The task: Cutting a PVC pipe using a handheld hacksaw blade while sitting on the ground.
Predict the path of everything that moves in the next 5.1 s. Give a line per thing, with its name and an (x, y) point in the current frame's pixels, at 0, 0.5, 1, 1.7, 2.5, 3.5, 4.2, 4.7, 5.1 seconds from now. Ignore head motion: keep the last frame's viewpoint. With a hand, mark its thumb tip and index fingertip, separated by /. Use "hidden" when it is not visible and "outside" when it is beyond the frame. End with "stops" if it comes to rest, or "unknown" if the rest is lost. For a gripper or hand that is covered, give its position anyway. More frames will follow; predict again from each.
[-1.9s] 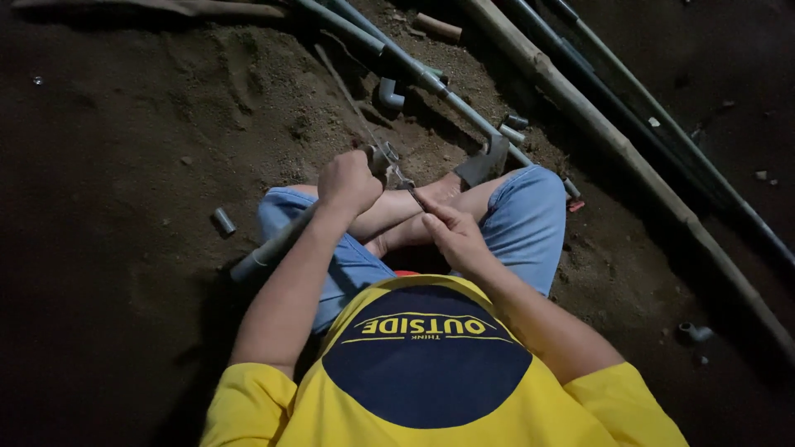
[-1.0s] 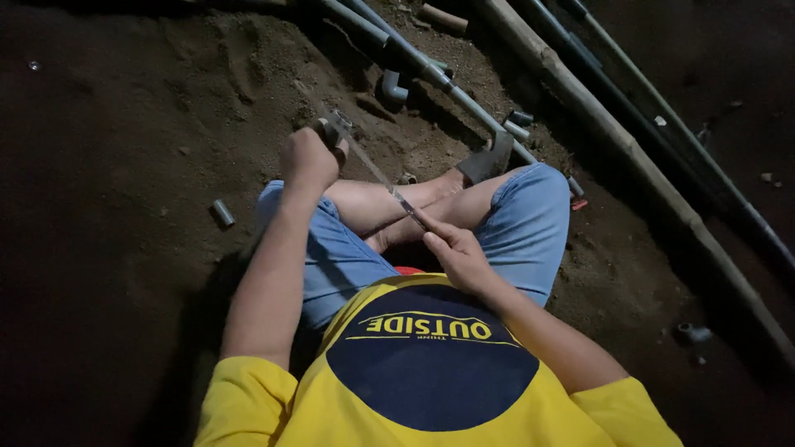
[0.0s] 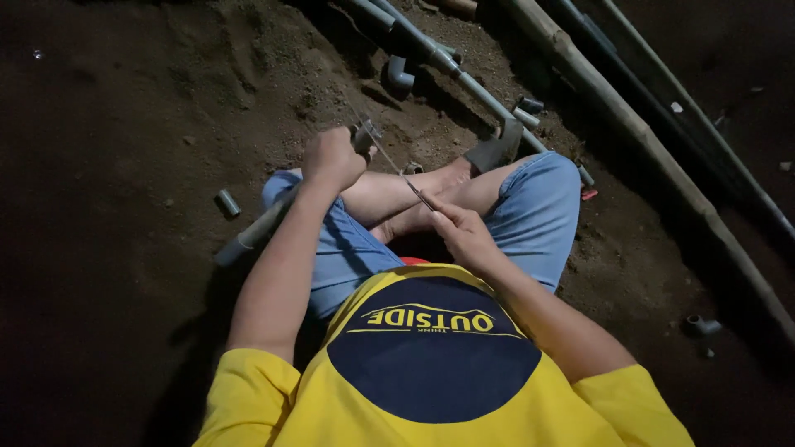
short gray PVC pipe: (288, 201) (289, 181) (296, 196) (280, 186) (300, 184) (280, 185) (301, 176) (305, 179) (305, 182)
hacksaw blade: (389, 159) (387, 158) (395, 145) (390, 132) (390, 112) (394, 150) (387, 99) (388, 92) (390, 104)
left hand: (350, 155)/(350, 151) (349, 136)/(343, 134) (365, 145)/(361, 149) (360, 127)/(356, 123) (380, 138)/(371, 136) (362, 118)/(347, 119) (384, 129)/(370, 128) (394, 133)/(379, 131) (394, 133)/(375, 132)
right hand: (435, 219)/(424, 203) (440, 218)/(428, 204) (439, 204)/(429, 186) (440, 198)/(432, 176) (436, 194)/(424, 172) (439, 209)/(424, 187) (438, 188)/(425, 161) (435, 184)/(426, 155) (434, 189)/(425, 163)

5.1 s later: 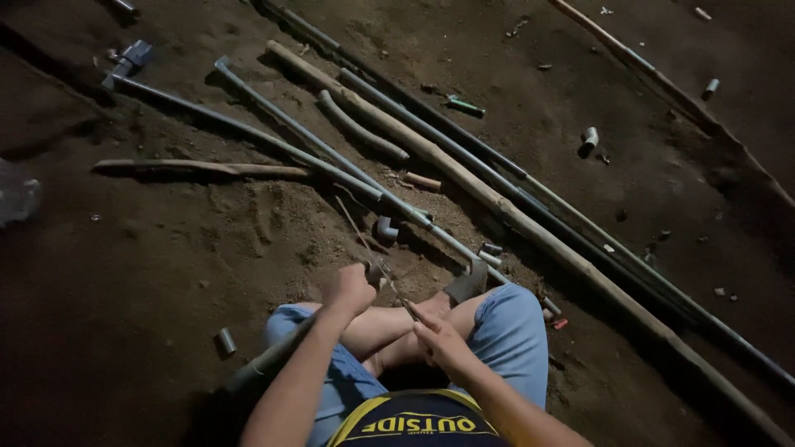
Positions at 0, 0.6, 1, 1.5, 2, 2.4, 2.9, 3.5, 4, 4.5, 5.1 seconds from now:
short gray PVC pipe: (303, 329) (279, 327) (281, 332) (285, 336) (278, 341) (282, 338) (277, 340) (282, 355) (280, 339) (295, 336) (269, 322)
hacksaw blade: (374, 260) (383, 290) (383, 292) (385, 296) (372, 290) (369, 285) (376, 295) (390, 313) (380, 288) (387, 278) (370, 282)
left hand: (379, 282)/(363, 282) (355, 265)/(336, 269) (359, 271)/(344, 273) (357, 287)/(351, 286) (350, 278)/(334, 282) (360, 287)/(346, 291) (348, 298)/(345, 290) (350, 307)/(341, 302) (349, 295)/(340, 290) (362, 300)/(357, 289) (321, 278)/(318, 264)
right hand: (416, 324)/(406, 304) (424, 339)/(409, 329) (424, 340)/(409, 334) (416, 331)/(403, 331) (414, 340)/(400, 337) (408, 331)/(397, 322) (406, 339)/(403, 338) (413, 339)/(409, 347) (421, 336)/(409, 321) (414, 317)/(404, 312) (417, 332)/(406, 320)

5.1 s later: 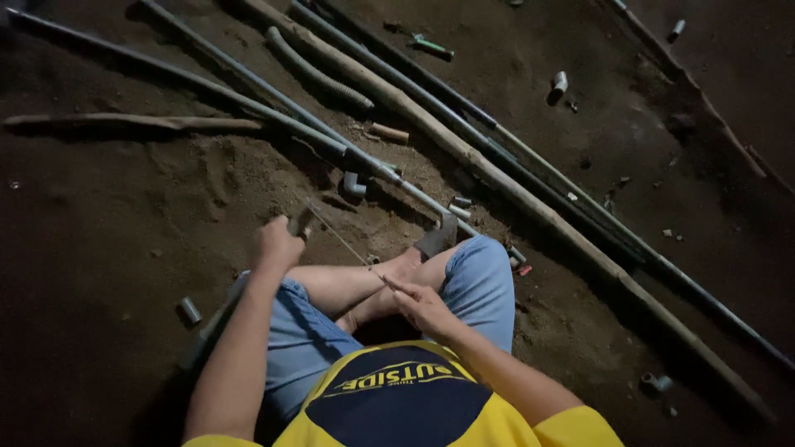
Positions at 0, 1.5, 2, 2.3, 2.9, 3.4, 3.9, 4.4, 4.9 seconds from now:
short gray PVC pipe: (241, 291) (284, 283) (302, 280) (291, 279) (313, 284) (296, 296) (257, 303) (267, 310) (260, 317)
hacksaw blade: (347, 245) (384, 240) (392, 230) (389, 238) (393, 213) (382, 232) (362, 253) (361, 254) (351, 245)
left hand: (294, 243)/(290, 227) (335, 235)/(331, 235) (355, 247)/(355, 241) (337, 238)/(336, 234) (364, 257)/(364, 250) (358, 257)/(353, 245) (316, 253)/(315, 242) (327, 269)/(322, 252) (337, 275)/(323, 264)
right hand: (396, 292)/(385, 281) (428, 289)/(414, 269) (428, 273)/(417, 256) (426, 279)/(414, 258) (434, 269)/(422, 256) (414, 276)/(407, 262) (395, 290)/(385, 278) (391, 293)/(383, 280) (391, 297)/(379, 282)

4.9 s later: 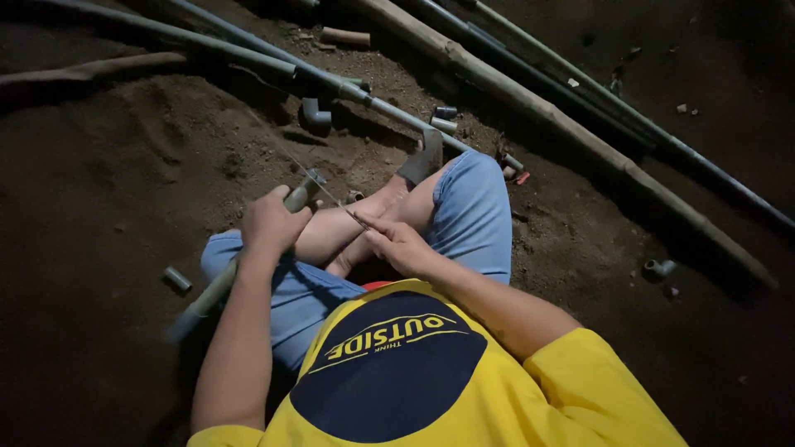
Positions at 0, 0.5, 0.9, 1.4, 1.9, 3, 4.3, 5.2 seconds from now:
short gray PVC pipe: (234, 268) (235, 273) (235, 276) (237, 274) (230, 280) (254, 242) (254, 248) (256, 265)
hacksaw blade: (316, 180) (331, 196) (334, 202) (336, 201) (333, 204) (293, 172) (353, 182) (351, 193)
left hand: (308, 213)/(293, 200) (320, 219)/(302, 214) (322, 220)/(303, 218) (323, 220)/(303, 218) (317, 217)/(299, 215) (296, 204)/(302, 202) (312, 180)/(295, 189) (311, 181)/(312, 193)
right hand: (370, 233)/(355, 217) (363, 247)/(362, 228) (371, 250)/(370, 240) (370, 250)/(373, 243) (367, 244)/(364, 233) (364, 237)/(356, 217) (408, 246)/(392, 215) (413, 247)/(397, 219)

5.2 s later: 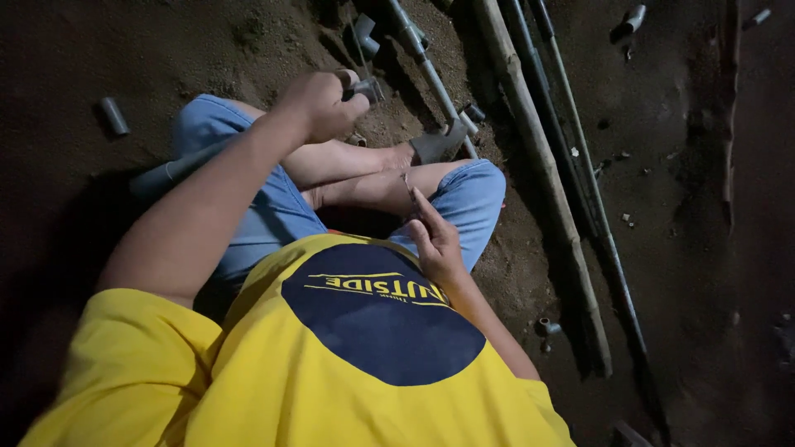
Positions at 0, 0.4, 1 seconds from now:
hacksaw blade: (388, 139) (385, 131) (388, 117)
left hand: (360, 101)/(345, 111) (351, 85)/(354, 99) (364, 118)/(367, 101)

